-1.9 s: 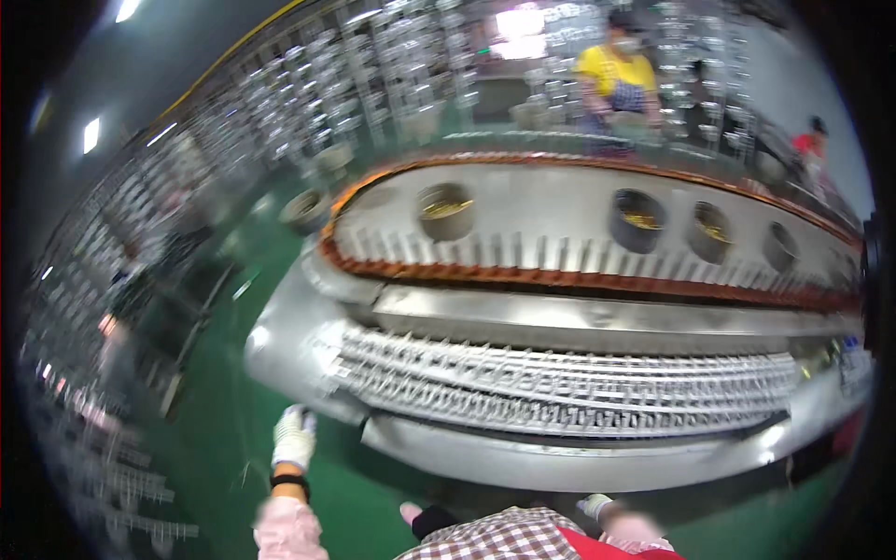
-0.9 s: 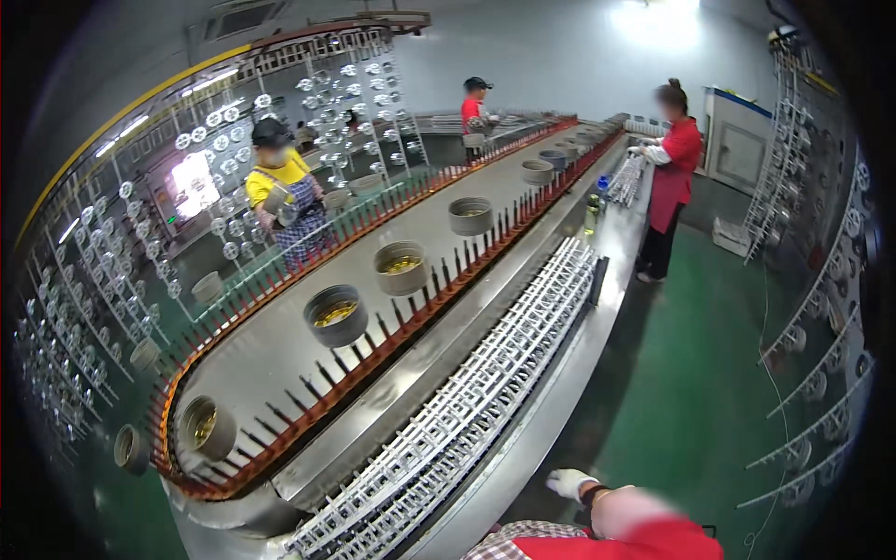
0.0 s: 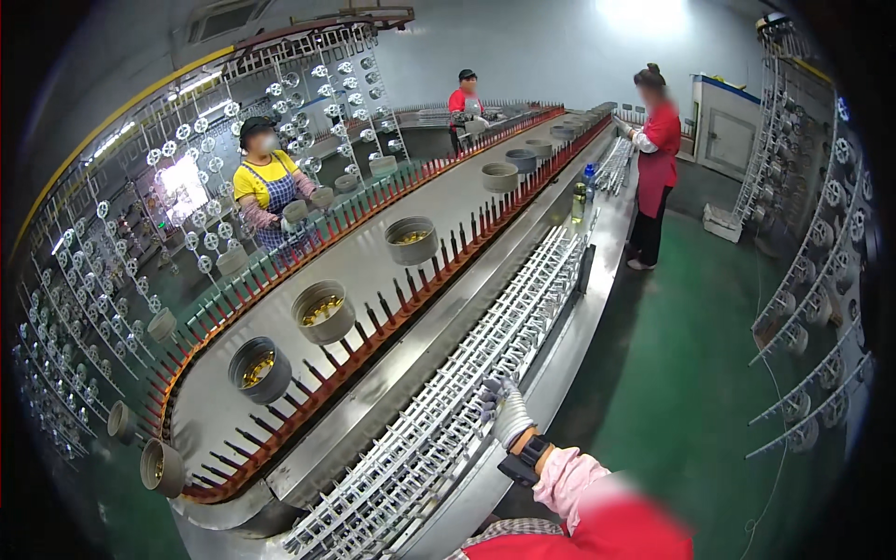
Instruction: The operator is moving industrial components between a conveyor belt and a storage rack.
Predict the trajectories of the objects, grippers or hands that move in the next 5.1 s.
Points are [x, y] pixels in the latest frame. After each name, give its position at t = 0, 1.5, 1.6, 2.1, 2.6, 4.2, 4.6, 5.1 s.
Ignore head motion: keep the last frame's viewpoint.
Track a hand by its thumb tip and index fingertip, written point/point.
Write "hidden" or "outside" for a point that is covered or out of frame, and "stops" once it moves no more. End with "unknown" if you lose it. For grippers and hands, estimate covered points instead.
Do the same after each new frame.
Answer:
beige round housing with gold clips: [323, 311] [323, 311] [314, 335] [255, 303] [302, 469] [444, 451] [447, 436] [447, 429]
blue-grey round housing with gold clips: [521, 161] [521, 161] [521, 161] [521, 161] [521, 161] [459, 215] [438, 219] [505, 269]
long metal rack with pegs: [476, 417] [510, 388] [505, 386] [495, 380] [488, 385] [525, 327] stops
left hand: outside [360, 349]/[350, 351] [355, 350]/[348, 354] [305, 330]/[296, 335] [331, 456]/[331, 460] [471, 458]/[460, 463] [480, 442]/[464, 445] [475, 438]/[464, 438]
right hand: [506, 377]/[489, 385] [520, 317]/[518, 310] [522, 312]/[519, 306] [521, 297]/[516, 296] [520, 298]/[519, 297] [462, 251]/[464, 245] [442, 251]/[440, 237] [512, 309]/[503, 297]

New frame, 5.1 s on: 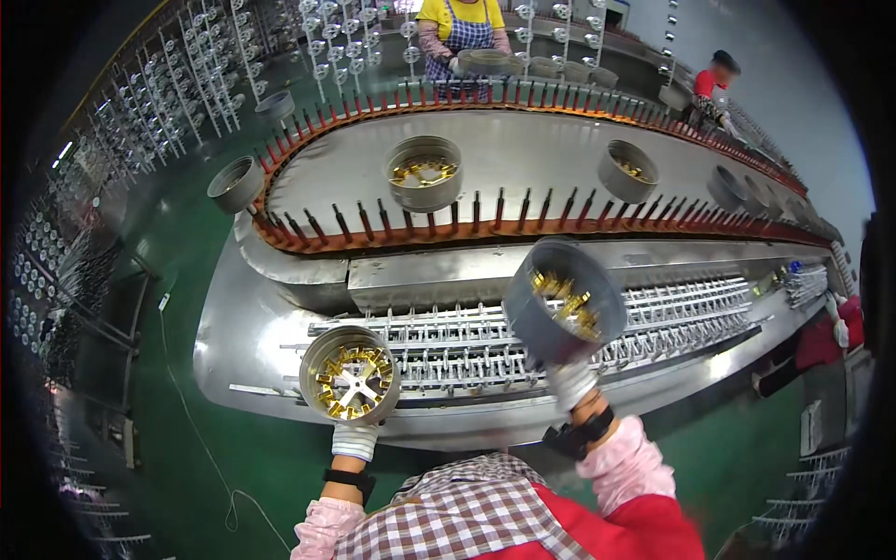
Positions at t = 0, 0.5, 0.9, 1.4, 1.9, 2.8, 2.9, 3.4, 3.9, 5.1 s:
beige round housing with gold clips: [350, 375] [367, 361] [364, 362] [381, 367] [395, 378] [395, 369] [387, 362] [389, 354] [404, 338] [404, 338]
blue-grey round housing with gold clips: [563, 301] [503, 353] [486, 359] [514, 355] stops
beige round housing with gold clips: hidden [748, 194] [748, 194] [748, 194] [748, 194] [740, 190] [747, 216] [715, 337] [681, 355] [647, 346]
left hand: [372, 407]/[372, 394] [382, 397]/[380, 381] [394, 393]/[389, 374] [412, 384]/[404, 366] [431, 386]/[419, 369] [438, 388]/[425, 369] [425, 382]/[416, 366] [433, 398]/[425, 390] [437, 384]/[435, 382] [613, 384]/[602, 370]
right hand: [542, 347]/[549, 323] [471, 391]/[479, 368] [472, 402]/[477, 381] [591, 370]/[581, 360] [693, 236]/[694, 232] [695, 227]/[693, 215] [691, 246]/[687, 241] [644, 361]/[640, 349] [618, 363]/[619, 345] [688, 367]/[676, 353]

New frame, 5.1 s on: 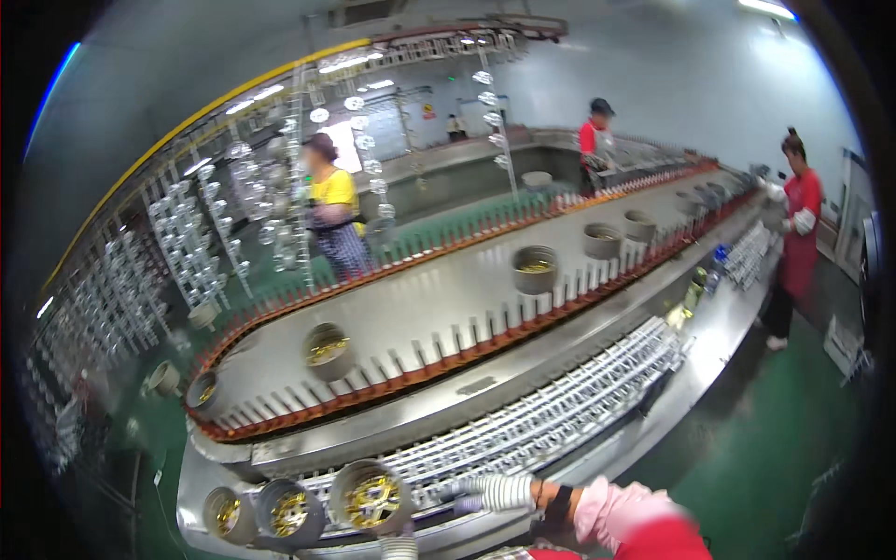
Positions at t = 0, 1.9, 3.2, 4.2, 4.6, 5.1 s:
beige round housing with gold clips: [371, 497] [403, 485] [420, 462] [412, 475] stops
grey round housing with gold clips: [602, 241] [594, 367] [541, 414] [540, 421] [550, 421] [569, 396]
blue-grey round housing with gold clips: hidden [661, 232] [661, 232] [633, 239] [632, 232] [664, 251]
left hand: [413, 528]/[402, 517] [454, 501]/[450, 497] [468, 486]/[465, 481] [548, 461]/[538, 458] [561, 456]/[552, 456] [577, 435]/[570, 438]
right hand: [460, 503]/[444, 492] [577, 410]/[565, 404] [531, 440]/[527, 429] [629, 270]/[628, 265] [621, 254]/[619, 260] [656, 284]/[656, 283]

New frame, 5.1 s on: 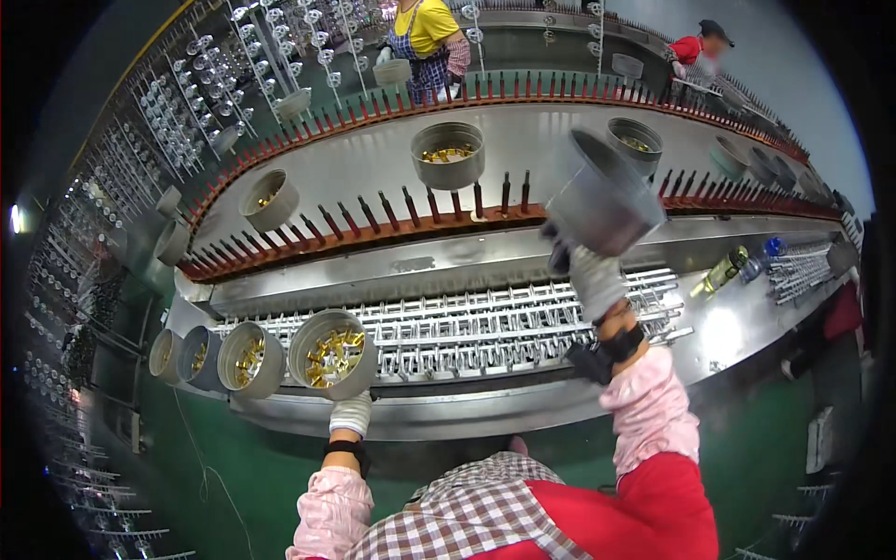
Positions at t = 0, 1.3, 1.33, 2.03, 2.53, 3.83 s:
grey round housing with gold clips: [333, 354] [348, 342] [345, 341] [384, 342] [440, 336] [584, 311]
blue-grey round housing with gold clips: [605, 196] [483, 338] [481, 336] [526, 330] [561, 325] [606, 332]
blue-grey round housing with gold clips: [763, 167] [763, 167] [763, 167] [763, 167] [763, 167] [712, 161]
left hand: [364, 396]/[364, 393] [374, 372]/[376, 366] [370, 374]/[371, 368] [401, 381]/[401, 371] [446, 379]/[447, 372] [559, 366]/[544, 364]
right hand: [574, 249]/[577, 247] [472, 359]/[478, 331] [474, 356]/[477, 329] [535, 347]/[525, 329] [561, 350]/[560, 330] [658, 187]/[655, 181]

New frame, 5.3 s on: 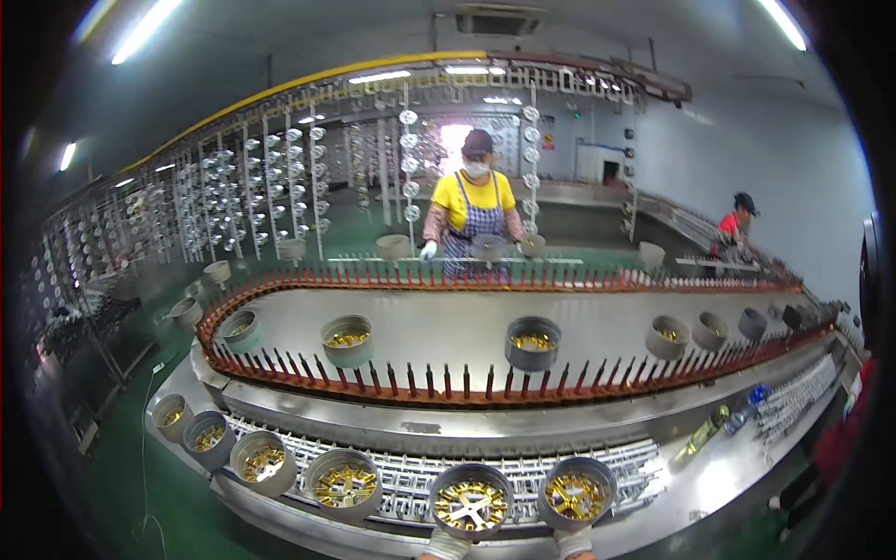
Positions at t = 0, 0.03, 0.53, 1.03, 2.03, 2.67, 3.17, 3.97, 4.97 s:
beige round housing with gold clips: [172, 416] [172, 416] [163, 416] [130, 404] hidden hidden hidden hidden hidden
blue-grey round housing with gold clips: [209, 437] [209, 437] [198, 432] [176, 434] hidden hidden hidden hidden hidden
beige round housing with gold clips: [263, 462] [263, 462] [251, 449] [245, 475] hidden hidden hidden hidden hidden
grey round housing with gold clips: [343, 484] [343, 484] [339, 465] [359, 513] [162, 559] hidden hidden hidden hidden
blue-grey round housing with gold clips: [470, 501] [473, 500] [495, 474] [440, 519] outside hidden hidden hidden hidden
blue-grey round housing with gold clips: [577, 493] [577, 494] [607, 469] hidden hidden hidden hidden hidden hidden
long metal rack with pegs: [308, 483] [308, 483] [313, 508] [242, 539] hidden hidden hidden hidden hidden
left hand: [480, 528]/[480, 514] [479, 529]/[479, 515] [350, 513]/[364, 509] [273, 500]/[292, 497] unknown
right hand: [548, 529]/[550, 513] [548, 531]/[550, 514] [543, 537]/[545, 521] [498, 552]/[497, 538] outside outside outside outside outside

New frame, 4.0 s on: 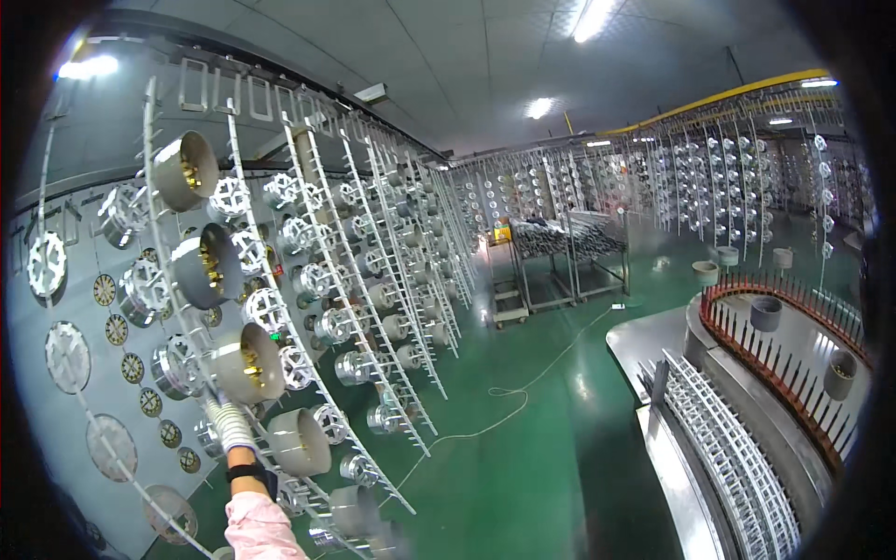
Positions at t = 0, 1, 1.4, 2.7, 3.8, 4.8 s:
long metal rack with pegs: hidden [708, 453] [708, 453] [712, 467] [719, 468] [686, 517]
right hand: outside [550, 541]/[556, 537] [573, 504]/[574, 502] [632, 469]/[636, 478] [749, 453]/[752, 444] [726, 451]/[726, 445]

